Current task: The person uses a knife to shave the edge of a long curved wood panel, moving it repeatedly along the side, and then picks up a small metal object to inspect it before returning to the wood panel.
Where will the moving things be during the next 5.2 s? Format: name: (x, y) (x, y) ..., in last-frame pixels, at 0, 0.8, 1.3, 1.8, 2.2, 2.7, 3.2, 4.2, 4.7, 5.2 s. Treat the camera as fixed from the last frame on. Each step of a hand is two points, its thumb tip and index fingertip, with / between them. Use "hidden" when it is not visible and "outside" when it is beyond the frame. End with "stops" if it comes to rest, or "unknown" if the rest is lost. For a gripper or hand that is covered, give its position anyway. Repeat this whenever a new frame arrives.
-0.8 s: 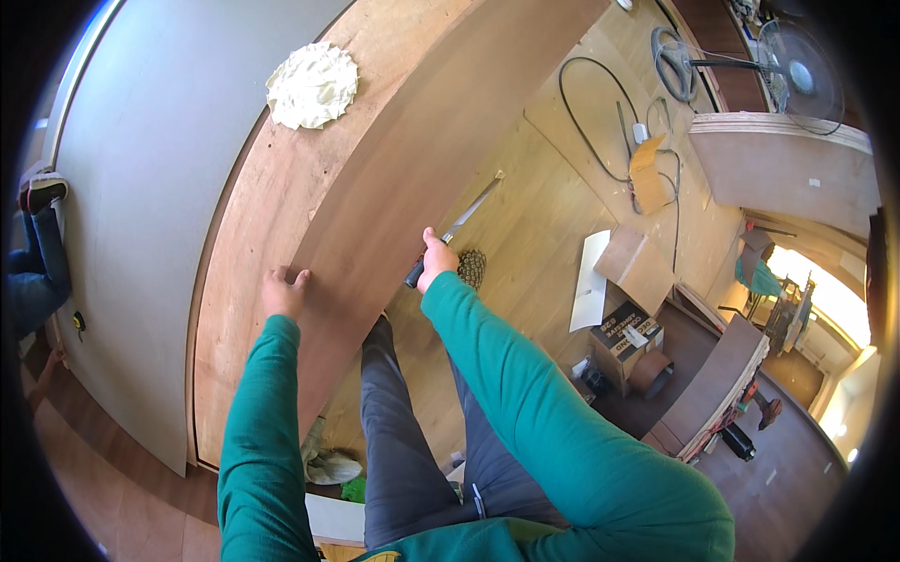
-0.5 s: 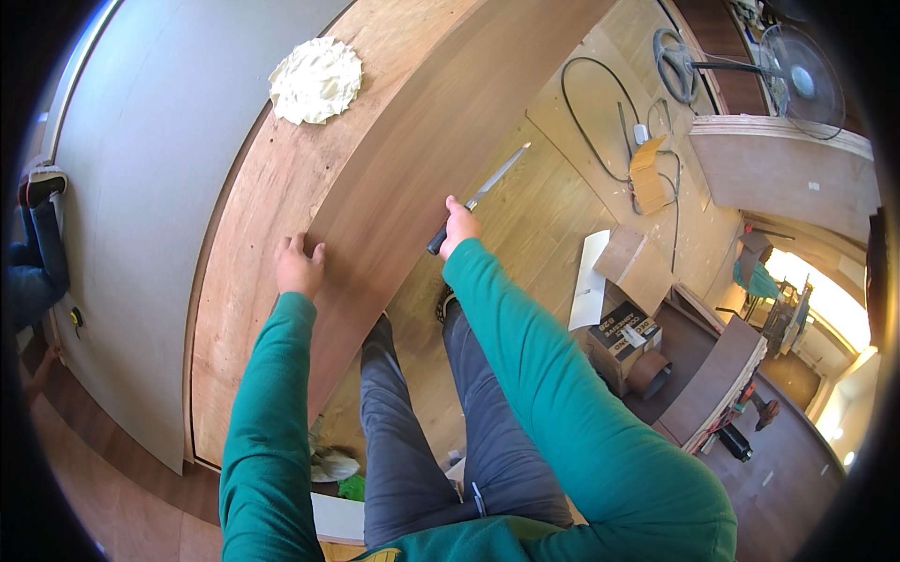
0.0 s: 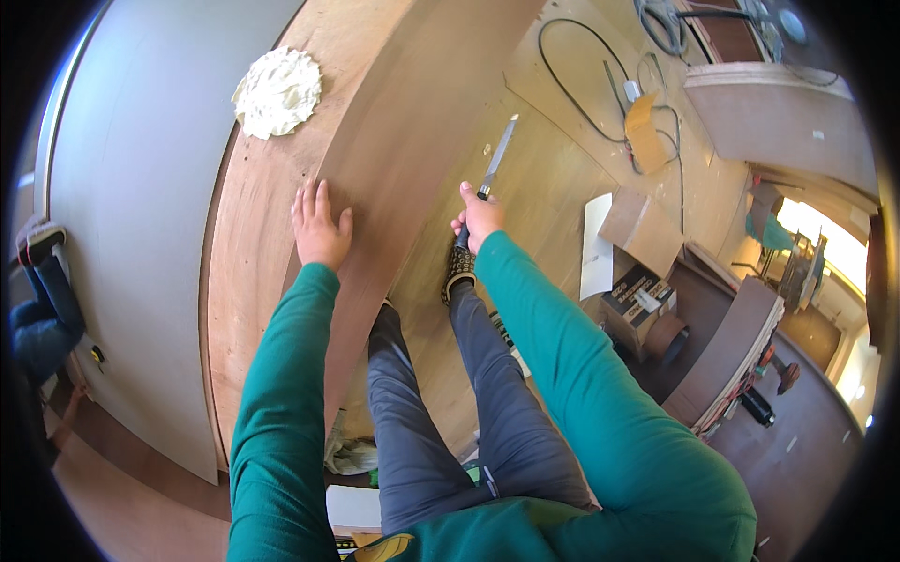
black-handled knife: (488, 181) (478, 121) (480, 122) (477, 136) (468, 142) (474, 133) (472, 139) (454, 168) (460, 164) (451, 181)
left hand: (343, 209)/(319, 179) (394, 142)/(381, 106) unknown
right hand: (465, 181)/(468, 198) (473, 116)/(464, 126) (475, 112)/(467, 128) (474, 126)/(461, 144) (469, 123)/(453, 142) (470, 120)/(461, 139) (471, 130)/(460, 151) (452, 153)/(443, 172) (458, 143)/(451, 161) (447, 172)/(439, 191)

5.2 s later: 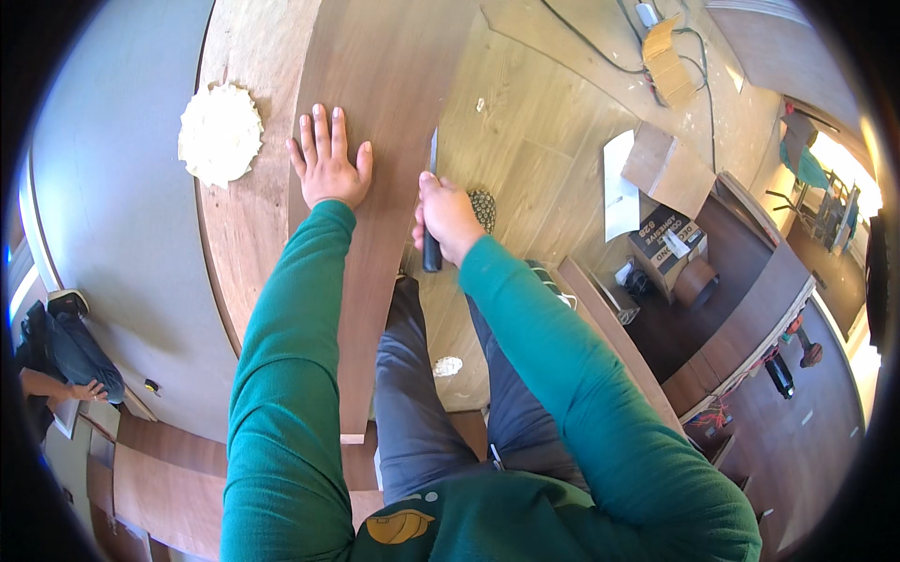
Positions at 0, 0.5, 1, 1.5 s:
black-handled knife: (432, 185) (435, 190) (435, 191) (463, 163)
right hand: (425, 177)/(420, 199) (429, 183)/(421, 209) (427, 187)/(422, 213) (459, 162)/(453, 186)

